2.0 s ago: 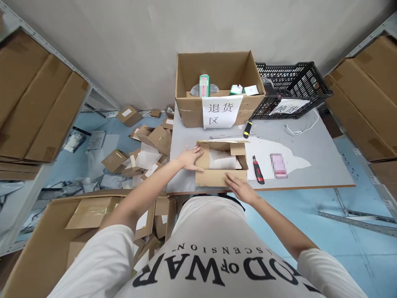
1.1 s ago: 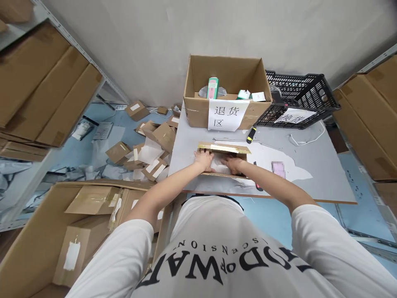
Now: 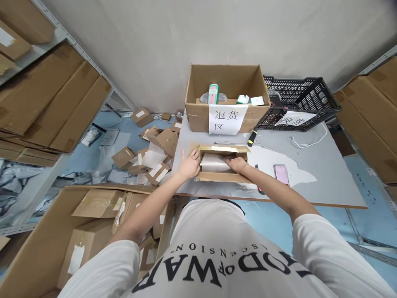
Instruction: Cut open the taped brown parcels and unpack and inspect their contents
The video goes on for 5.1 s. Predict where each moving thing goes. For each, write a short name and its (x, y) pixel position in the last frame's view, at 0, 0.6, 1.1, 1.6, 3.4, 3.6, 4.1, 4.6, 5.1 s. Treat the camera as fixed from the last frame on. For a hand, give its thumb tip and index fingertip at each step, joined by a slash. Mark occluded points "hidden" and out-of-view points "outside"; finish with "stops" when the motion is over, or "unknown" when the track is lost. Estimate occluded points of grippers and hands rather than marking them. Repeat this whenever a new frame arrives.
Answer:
open brown cardboard box: (222, 163) (220, 165) (224, 171) (229, 169) (245, 164) stops
white foam wrapping sheet: (216, 163) (219, 165) (222, 157) (233, 148) (204, 137) (201, 125) (175, 127) (173, 125) (176, 143)
white illustrated book: hidden hidden hidden (210, 151) (220, 119) (220, 115) (204, 134) (206, 143) (235, 138)
left hand: (199, 166)/(202, 159) (208, 171)/(202, 154) (207, 166)/(201, 151) (209, 170)/(206, 153) (164, 159)/(162, 155) (191, 169)/(178, 152) (193, 149)/(198, 146) (185, 147)/(197, 147) (176, 161)/(173, 158)
right hand: (233, 165)/(228, 163) (237, 163)/(231, 160) (244, 155)/(239, 155) (260, 148)/(252, 148) (237, 144)/(236, 137) (232, 140)/(233, 133) (200, 177)/(189, 159) (229, 156)/(228, 150) (254, 158)/(257, 150)

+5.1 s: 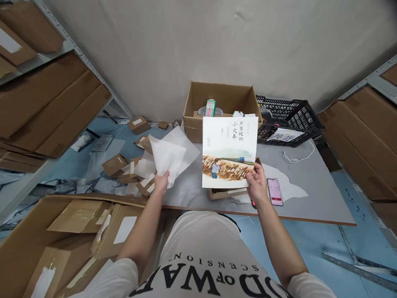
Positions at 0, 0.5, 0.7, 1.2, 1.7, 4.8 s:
open brown cardboard box: (233, 191) (233, 191) (233, 191) (233, 191) (233, 191) (221, 176)
white foam wrapping sheet: (172, 154) (183, 174) (179, 172) (180, 175) stops
white illustrated book: (230, 152) (239, 154) (234, 156) (228, 160) (239, 154) (267, 116)
left hand: (171, 172)/(168, 169) (185, 188)/(167, 178) (195, 169)/(193, 163) (218, 166)/(216, 162) (230, 160)/(227, 156) unknown
right hand: (247, 173)/(251, 165) (256, 173)/(258, 165) (253, 173)/(255, 167) (251, 175)/(247, 170) (263, 169)/(259, 161) (235, 200)/(235, 192)

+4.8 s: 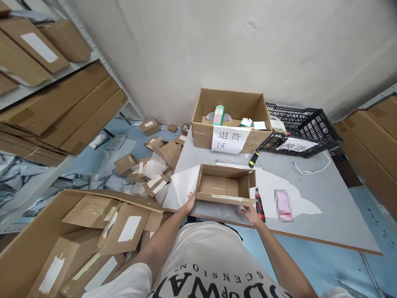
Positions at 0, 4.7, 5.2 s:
taped brown parcel with white labels: hidden (109, 218) (225, 176)
right hand: (239, 210)/(240, 202) (152, 211)/(156, 201) (247, 190)/(246, 184)

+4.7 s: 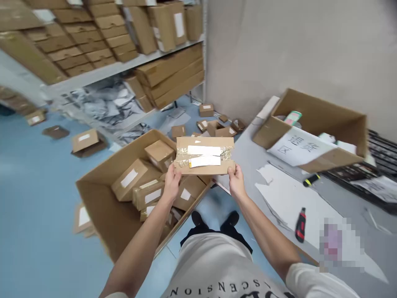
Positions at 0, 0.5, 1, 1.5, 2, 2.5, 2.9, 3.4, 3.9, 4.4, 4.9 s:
taped brown parcel with white labels: (205, 156) (294, 175) (289, 183) (286, 183) (285, 182) (285, 187) (283, 183) (284, 181) (281, 182) (282, 182) (286, 191)
left hand: (179, 169)/(180, 161) (274, 175)/(269, 170) (272, 182)/(265, 175) (269, 181)/(260, 172) (264, 181)/(261, 181) (271, 170)/(267, 172) (272, 173)/(267, 170) (270, 173)/(266, 168) (259, 187)/(257, 176) (261, 184)/(259, 181) (273, 172)/(264, 176)
right hand: (230, 167)/(230, 163) (313, 198)/(310, 194) (307, 206)/(305, 203) (295, 212)/(296, 207) (299, 208)/(293, 209) (311, 200)/(304, 205) (306, 193)/(301, 199) (309, 193)/(300, 194) (289, 211)/(298, 202) (295, 207)/(294, 203) (307, 200)/(306, 210)

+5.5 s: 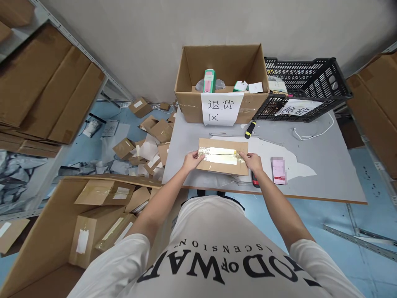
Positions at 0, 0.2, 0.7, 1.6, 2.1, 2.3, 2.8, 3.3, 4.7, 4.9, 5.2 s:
red and black utility knife: (255, 180) (255, 180) (255, 180) (255, 180) (255, 180) (255, 180) (255, 180) (255, 180) (264, 162) (249, 159) (194, 150)
left hand: (205, 156)/(204, 152) (205, 156)/(203, 150) (198, 173)/(194, 161) (202, 153)/(203, 156) (204, 154)/(204, 150) (197, 158)/(197, 153) (203, 170)/(204, 166) (204, 153)/(201, 160) (217, 175)/(215, 159) stops
right hand: (240, 154)/(243, 158) (245, 153)/(243, 159) (239, 180)/(246, 165) (243, 155)/(242, 159) (242, 151)/(242, 156) (250, 157)/(247, 156) (236, 173)/(234, 172) (243, 158)/(246, 163) (259, 167)/(260, 161) unknown

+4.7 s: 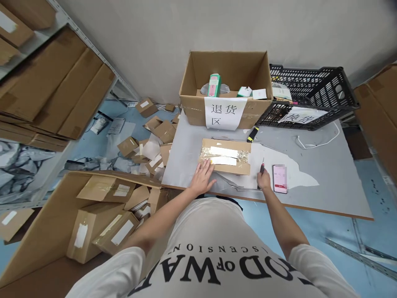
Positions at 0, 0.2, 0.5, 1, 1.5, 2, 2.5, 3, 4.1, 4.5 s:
red and black utility knife: (262, 170) (246, 165) (208, 153) (203, 152) (204, 150) (225, 152) (261, 155) (269, 166) (262, 166) (264, 167)

